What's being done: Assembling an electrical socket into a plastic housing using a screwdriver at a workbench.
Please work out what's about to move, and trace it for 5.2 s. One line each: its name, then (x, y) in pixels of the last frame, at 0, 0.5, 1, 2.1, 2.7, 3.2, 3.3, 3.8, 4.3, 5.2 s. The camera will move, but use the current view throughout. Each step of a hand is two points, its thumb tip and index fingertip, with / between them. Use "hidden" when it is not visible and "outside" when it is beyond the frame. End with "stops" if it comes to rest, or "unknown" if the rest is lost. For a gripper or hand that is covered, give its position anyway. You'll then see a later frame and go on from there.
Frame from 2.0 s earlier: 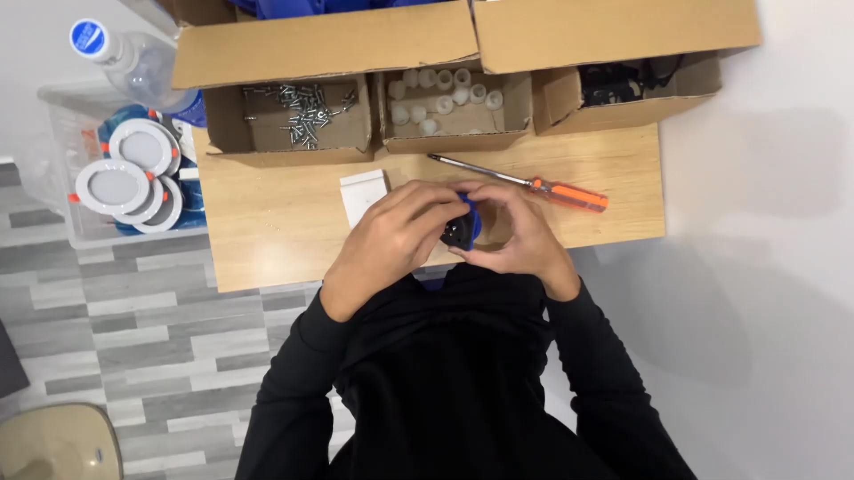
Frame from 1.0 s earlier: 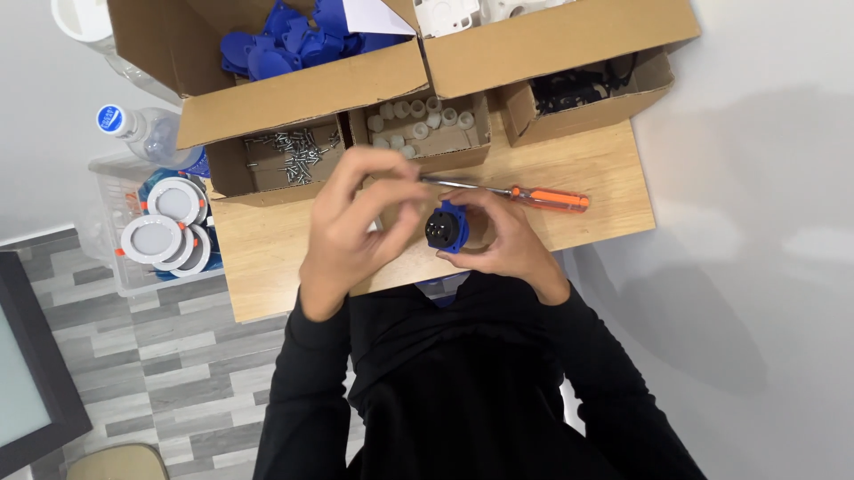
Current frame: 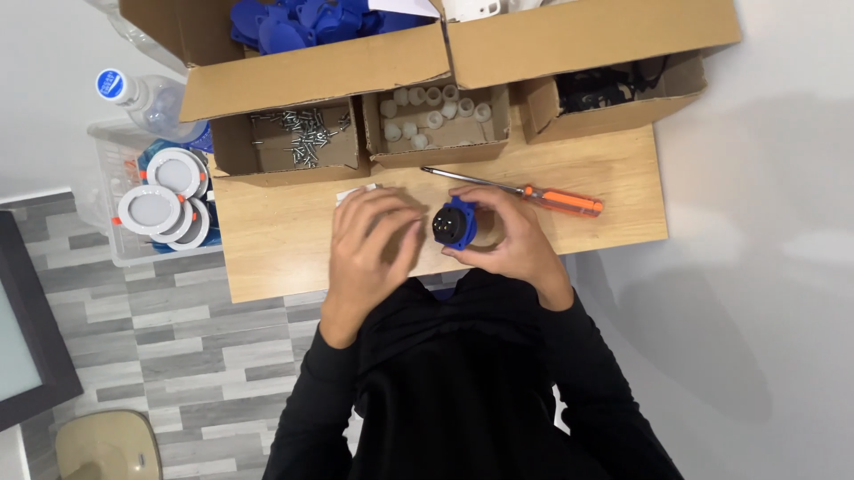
blue socket with flip lid and black back: (454, 224) (451, 223) (403, 233) (405, 212) (414, 217) (410, 221) stops
orange-handled screwdriver: (522, 191) (522, 191) (522, 191) (472, 270) (457, 289) (458, 268) (457, 267) (457, 262) (460, 278) (447, 267)
left hand: (422, 222)/(420, 214) (331, 238)/(327, 238) (429, 243)/(404, 198) (389, 224)/(410, 176) (388, 204)/(418, 189) (400, 209)/(415, 197) (398, 210)/(419, 198) (391, 210)/(418, 212) (392, 211)/(415, 214) (385, 202)/(412, 209)
right hand: (441, 251)/(457, 196) (438, 251)/(457, 198) (422, 262)/(431, 215) (479, 274)/(469, 240) (456, 293)/(446, 256) (466, 283)/(450, 253) (464, 282)/(449, 254) (472, 274)/(449, 251) (463, 287)/(448, 260) (454, 279)/(433, 253)

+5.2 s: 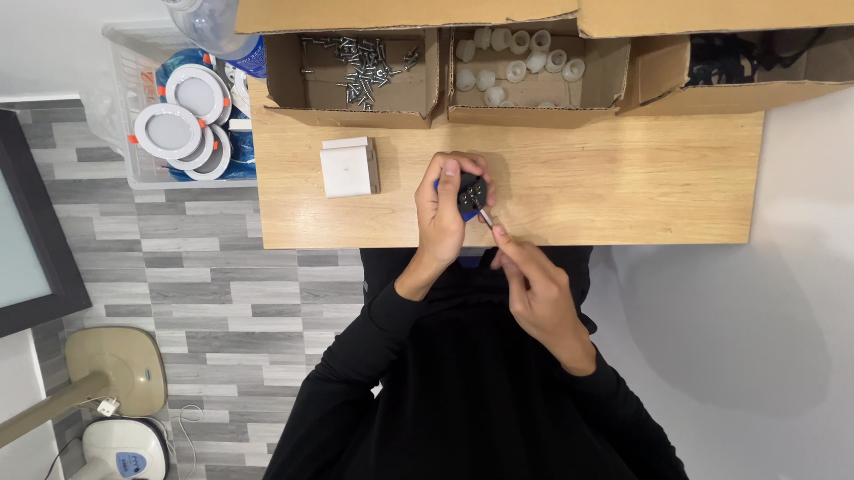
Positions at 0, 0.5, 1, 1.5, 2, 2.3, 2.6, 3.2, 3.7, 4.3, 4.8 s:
blue socket with flip lid and black back: (470, 195) (469, 195) (464, 199) (466, 196) (474, 195) (471, 198) (471, 199) (464, 193) (459, 185) (456, 171) (458, 170)
orange-handled screwdriver: (500, 241) (497, 258) (502, 282) (500, 272) (499, 250) (498, 273) (502, 276) (502, 282) (597, 226) (596, 172) (592, 167)
left hand: (447, 162)/(475, 173) (442, 162)/(472, 175) (441, 160)/(472, 176) (442, 161)/(472, 174) (449, 166)/(479, 176) (443, 165)/(476, 176) (445, 164)/(477, 177) (432, 166)/(466, 170) (426, 174)/(461, 152) (433, 162)/(457, 136) (419, 157)/(457, 139)
right hand: (506, 256)/(491, 225) (496, 265)/(486, 232) (506, 272)/(484, 237) (502, 273)/(484, 239) (503, 262)/(490, 231) (501, 268)/(484, 240) (506, 268)/(484, 243) (507, 276)/(487, 245) (581, 221)/(576, 197) (555, 164)/(551, 155) (543, 165)/(547, 157)

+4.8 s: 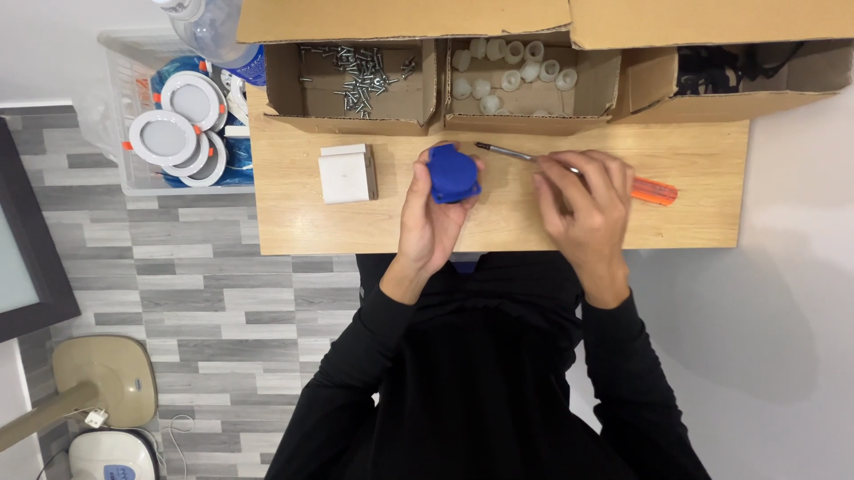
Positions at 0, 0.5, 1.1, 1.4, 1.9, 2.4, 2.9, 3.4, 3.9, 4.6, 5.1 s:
blue socket with flip lid and black back: (452, 175) (475, 204) (488, 218) (493, 218) (492, 223) (488, 227) (488, 216) (488, 208) (497, 200) (500, 187) (500, 171)
left hand: (414, 162)/(452, 145) (443, 176)/(494, 164) (459, 186)/(508, 199) (467, 186)/(514, 209) (467, 189)/(508, 221) (467, 182)/(509, 204) (474, 198)/(514, 188) (506, 240)/(492, 179) (516, 227)/(482, 138) (512, 210)/(489, 160) (512, 207)/(474, 141)
right hand: (535, 170)/(539, 162) (459, 228)/(477, 178) (521, 249)/(504, 193) (560, 208)/(520, 178) (556, 192)/(508, 173) (470, 265)/(488, 184) (471, 238)/(493, 176) (511, 243)/(513, 171) (520, 194)/(519, 177) (544, 189)/(522, 157) (528, 177)/(527, 159)

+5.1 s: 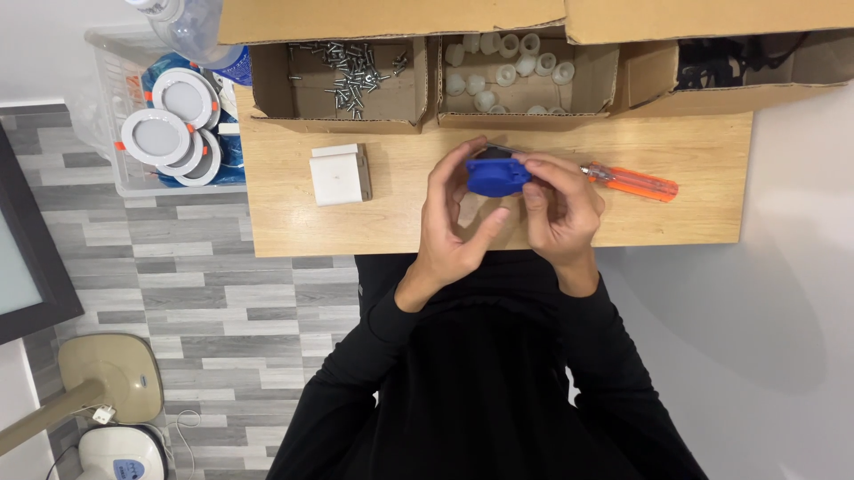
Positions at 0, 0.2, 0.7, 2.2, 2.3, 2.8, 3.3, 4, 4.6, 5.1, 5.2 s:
blue socket with flip lid and black back: (496, 172) (486, 183) (491, 175) (490, 182) (489, 183) (493, 177) (485, 177) outside outside stops
white plastic housing box: (340, 175) (340, 175) (340, 175) (340, 175) (340, 175) (340, 175) (340, 175) (340, 175) (340, 175) (383, 184) (417, 191)
left hand: (509, 209)/(469, 141) (478, 194)/(480, 149) (493, 201)/(491, 176) (476, 197)/(479, 153) (479, 194)/(481, 150) (503, 206)/(484, 173) (508, 204)/(488, 153) outside (350, 184)/(290, 145) (404, 215)/(357, 161) (433, 237)/(388, 163)
right hand: (525, 178)/(524, 159) (519, 184)/(509, 176) (518, 171)/(508, 148) (509, 197)/(515, 167) (508, 197)/(511, 171) (517, 172)/(523, 145) (516, 181)/(507, 183) (526, 188)/(523, 173) (512, 184)/(506, 176) (500, 197)/(491, 183) (503, 208)/(489, 180)

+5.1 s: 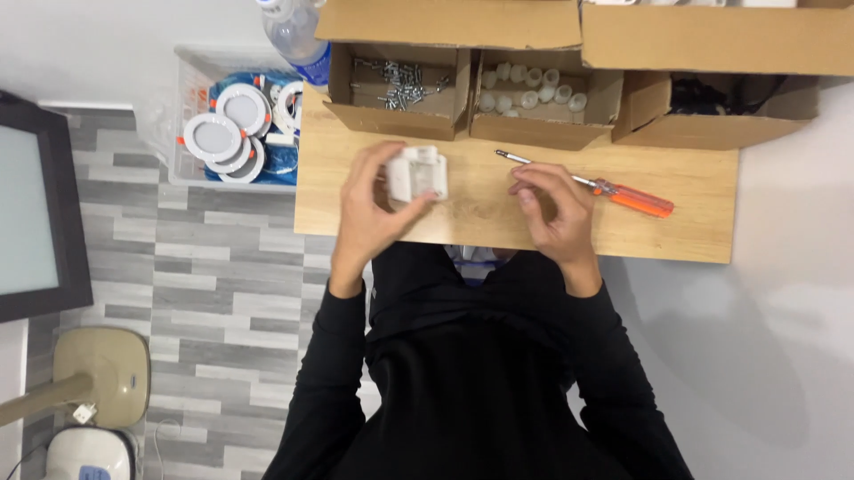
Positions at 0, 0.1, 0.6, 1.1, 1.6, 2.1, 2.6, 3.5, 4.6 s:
white plastic housing box: (418, 175) (446, 182) (506, 182) (508, 190) (500, 187) (503, 182) (493, 189) (501, 179) (490, 187)
left hand: (435, 198)/(402, 147) (458, 218)/(428, 151) (507, 224)/(507, 160) (507, 233)/(494, 149) (501, 229)/(494, 161) (503, 234)/(493, 154) (503, 229)/(488, 149) (498, 216)/(485, 159) (494, 227)/(476, 164)
right hand: (520, 187)/(513, 175) (521, 195)/(511, 172) (525, 196)/(525, 146) (509, 215)/(523, 169) (493, 219)/(520, 160) (501, 210)/(533, 143) (489, 222)/(504, 173) (495, 211)/(533, 147) (513, 227)/(524, 161)

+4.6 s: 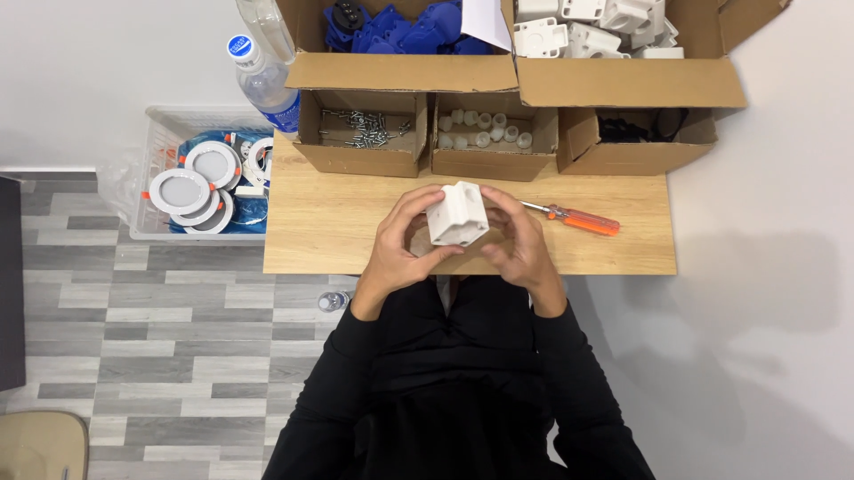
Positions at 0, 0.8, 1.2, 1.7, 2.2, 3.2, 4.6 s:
white plastic housing box: (456, 215) (466, 219) (462, 220) (461, 209) (462, 206) (682, 11) outside
left hand: (463, 250)/(441, 192) (466, 254)/(452, 184) (456, 243)/(455, 196) (448, 229)/(457, 193) (452, 231)/(454, 186) (449, 234)/(454, 193) (288, 185)/(289, 165)
right hand: (480, 249)/(485, 190) (461, 251)/(496, 203) (461, 254)/(483, 193) (462, 245)/(482, 187) (458, 238)/(474, 186) (677, 17)/outside (641, 65)/(664, 23)

